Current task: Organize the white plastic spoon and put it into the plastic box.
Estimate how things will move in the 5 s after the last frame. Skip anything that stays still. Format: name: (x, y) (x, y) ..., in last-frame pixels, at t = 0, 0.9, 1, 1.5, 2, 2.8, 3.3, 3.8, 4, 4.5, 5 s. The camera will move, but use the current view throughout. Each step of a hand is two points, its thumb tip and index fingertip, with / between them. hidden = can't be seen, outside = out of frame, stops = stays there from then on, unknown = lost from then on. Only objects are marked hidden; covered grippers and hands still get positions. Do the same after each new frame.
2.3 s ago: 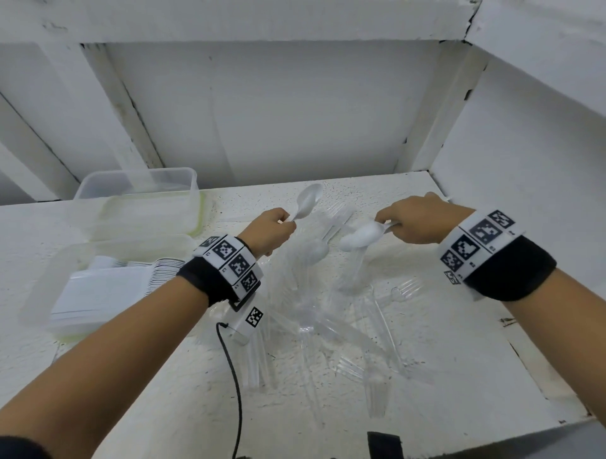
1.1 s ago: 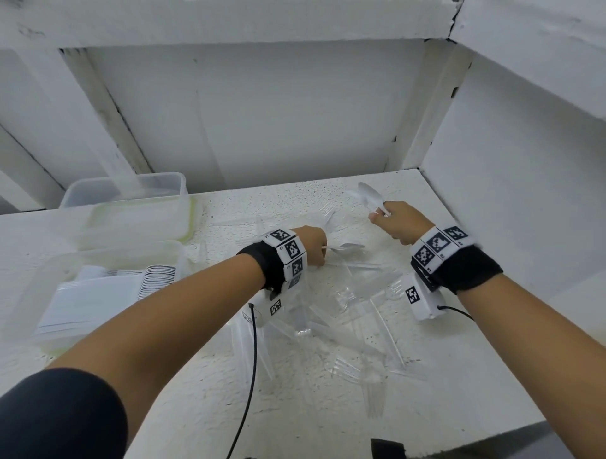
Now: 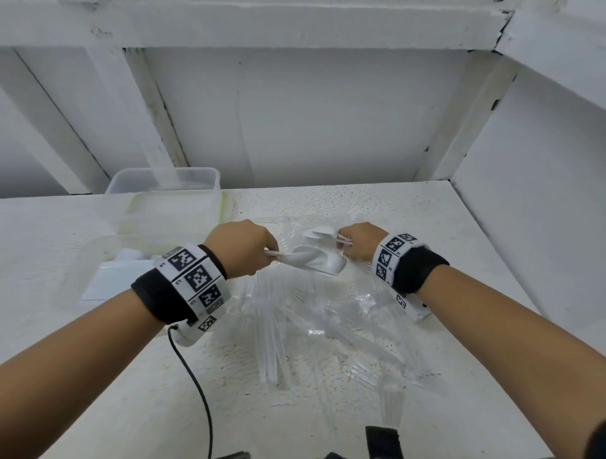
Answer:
bunch of white plastic spoons: (301, 258) (238, 208) (228, 208) (204, 243) (213, 258) (222, 260) (236, 283) (205, 241) (207, 243) (185, 250) (216, 266)
bunch of white plastic spoons: (329, 237) (337, 181) (327, 175) (267, 213) (265, 221) (270, 214) (275, 225) (237, 243) (234, 248) (259, 244) (224, 258)
left hand: (274, 246)/(279, 254) (248, 227)/(245, 216) (241, 230)/(243, 225) (221, 260)/(224, 266) (206, 262)/(214, 280) (210, 269)/(229, 272) (231, 284)/(251, 300) (224, 244)/(231, 264) (222, 249)/(228, 276) (185, 243)/(193, 261) (228, 266)/(244, 270)
right hand: (345, 247)/(341, 246) (322, 191)/(318, 199) (314, 185)/(305, 190) (251, 228)/(250, 235) (247, 239)/(249, 254) (254, 231)/(251, 242) (258, 239)/(257, 245) (228, 254)/(220, 280) (224, 260)/(220, 286) (253, 255)/(254, 262) (233, 268)/(221, 271)

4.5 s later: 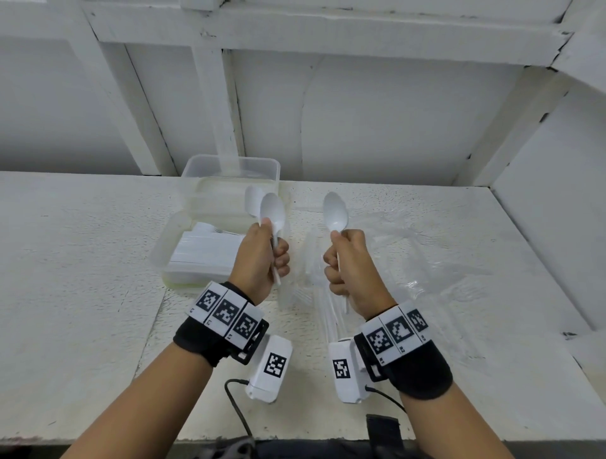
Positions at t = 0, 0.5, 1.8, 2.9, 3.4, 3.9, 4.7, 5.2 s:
bunch of white plastic spoons: (270, 222) (297, 238) (304, 256) (269, 249) (256, 248) (232, 206) (227, 234) (221, 230)
bunch of white plastic spoons: (336, 221) (304, 231) hidden hidden hidden hidden hidden hidden
left hand: (269, 217)/(276, 233) (307, 239)/(319, 244) (320, 278)/(307, 273) (280, 254)/(259, 262) (267, 251)/(264, 240) (206, 236)/(217, 229) (207, 241)/(213, 248) (169, 228)/(169, 213)
right hand: (330, 231)/(330, 237) (314, 240)/(301, 242) (323, 230)/(320, 222) (281, 235)/(277, 225) (269, 244)/(268, 238) (254, 207)/(251, 200) (241, 225)/(240, 225) (248, 222)/(243, 229)

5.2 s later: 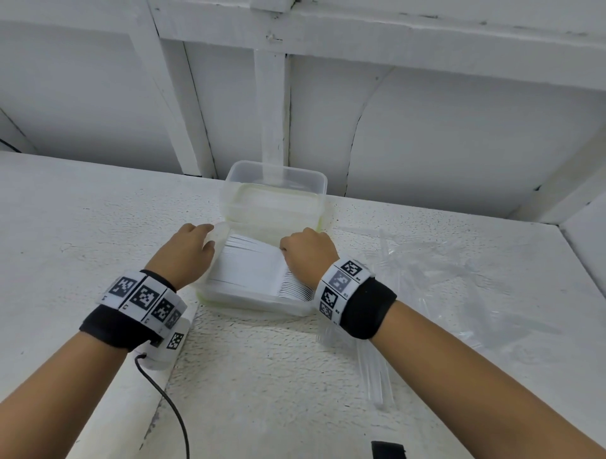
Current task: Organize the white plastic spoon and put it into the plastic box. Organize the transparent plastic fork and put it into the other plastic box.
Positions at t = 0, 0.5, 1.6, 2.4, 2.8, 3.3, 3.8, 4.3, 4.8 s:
bunch of transparent plastic forks: hidden hidden (359, 326) (355, 316) (352, 318) (332, 316) (335, 318) (358, 322) (348, 317)
bunch of transparent plastic forks: hidden hidden hidden hidden hidden (389, 320) (387, 327) (412, 322) (438, 299)
left hand: (209, 241)/(209, 223) (203, 244)/(210, 225) (347, 359)/(353, 335) (362, 336)/(347, 331) (358, 344)/(341, 343) (305, 330)/(312, 327) (325, 333)/(318, 347) (368, 347)/(344, 352) (343, 337)/(340, 346)
right hand: (291, 242)/(284, 248) (280, 245)/(284, 251) (390, 369)/(380, 343) (448, 329)/(454, 333) (462, 319)/(453, 301) (408, 346)/(401, 337) (396, 322)/(389, 316) (440, 307)/(448, 320) (455, 300)/(457, 308)

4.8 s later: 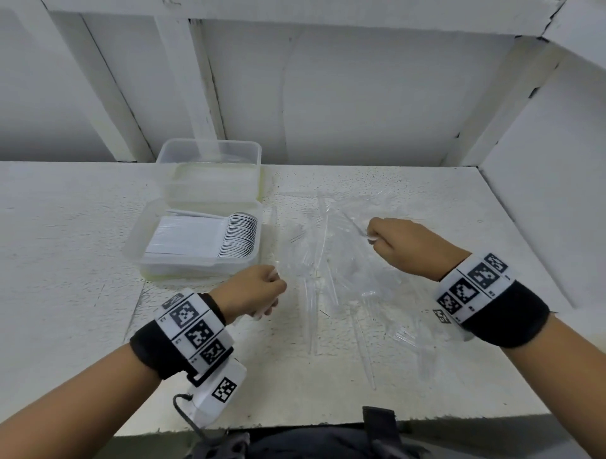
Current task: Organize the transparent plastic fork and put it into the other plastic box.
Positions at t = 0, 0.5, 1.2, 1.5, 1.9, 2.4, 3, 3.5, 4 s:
bunch of transparent plastic forks: (282, 265) (261, 273) (291, 276) (295, 275) (286, 273) (251, 260) (262, 254) (274, 260) (281, 258)
bunch of transparent plastic forks: (360, 237) (315, 273) (355, 261) (365, 273) (353, 260) (322, 221) (323, 201) (321, 197) (318, 195)
left hand: (280, 283)/(276, 290) (243, 292)/(239, 302) (309, 290)/(294, 302) (309, 302)/(292, 307) (284, 290)/(283, 295) (263, 271)/(260, 281) (278, 262)/(282, 272) (297, 271)/(290, 276) (290, 275)/(285, 291)
right hand: (374, 235)/(376, 241) (306, 277)/(321, 279) (356, 245)/(360, 251) (363, 260)/(366, 267) (348, 252)/(350, 262) (303, 231)/(308, 243) (300, 220)/(301, 227) (292, 219)/(295, 216) (290, 205)/(296, 216)

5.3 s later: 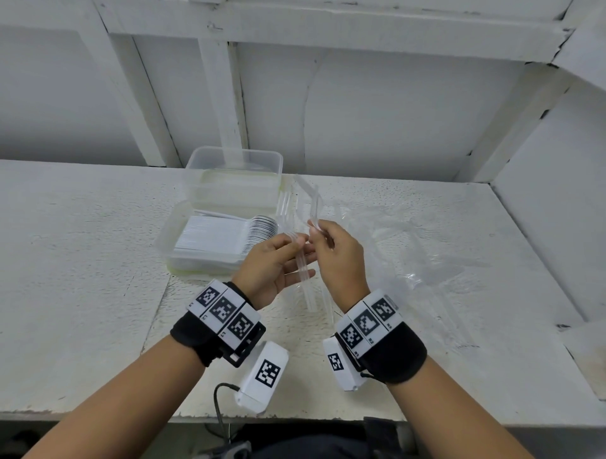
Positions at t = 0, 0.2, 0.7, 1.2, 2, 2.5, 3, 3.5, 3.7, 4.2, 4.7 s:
bunch of transparent plastic forks: (298, 248) (300, 250) (295, 252) (299, 253) (297, 251) (300, 252) (293, 254) (292, 257) (297, 256) (258, 201) (242, 141)
bunch of transparent plastic forks: (312, 210) (307, 219) (325, 207) (313, 225) (308, 218) hidden hidden hidden hidden hidden hidden
left hand: (305, 238)/(313, 238) (306, 240)/(318, 243) (300, 234)/(306, 237) (300, 233)/(308, 238) (303, 239)/(305, 242) (302, 248)/(311, 247) (296, 250)/(312, 254) (303, 246)/(317, 252) (307, 246)/(319, 252) (272, 194)/(277, 196) (212, 154)/(219, 163)
right hand: (314, 227)/(307, 220) (306, 231)/(302, 224) (319, 223)/(315, 214) (306, 231)/(308, 242) (321, 221)/(311, 223) (304, 224)/(303, 216) (302, 221)/(300, 213) (297, 226)/(319, 175) (293, 224)/(305, 175) (272, 220)/(274, 196) (266, 155)/(264, 148)

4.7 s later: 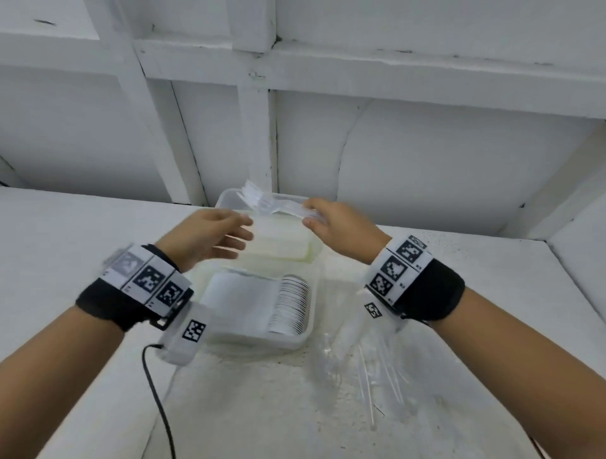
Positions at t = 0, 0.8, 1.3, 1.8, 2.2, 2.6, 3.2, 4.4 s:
bunch of transparent plastic forks: (279, 203) (253, 228) (252, 231) (252, 231) hidden hidden hidden hidden
transparent plastic fork: hidden hidden hidden hidden hidden (339, 351) (310, 330) (337, 349)
transparent plastic fork: hidden hidden hidden hidden (370, 383) (370, 383) (370, 383) (412, 313)
left hand: (245, 214)/(251, 223) (218, 212)/(218, 217) (216, 212)/(217, 219) (230, 200)/(232, 206) (334, 347)/(333, 347) (333, 388)/(343, 355) (316, 315)/(315, 315) (352, 387)/(338, 368)
right hand: (304, 217)/(301, 205) (266, 240)/(268, 221) (268, 230)/(257, 234) (301, 228)/(289, 228) (368, 344)/(353, 332) (390, 386)/(372, 370) (362, 379)/(349, 351) (415, 304)/(408, 304)

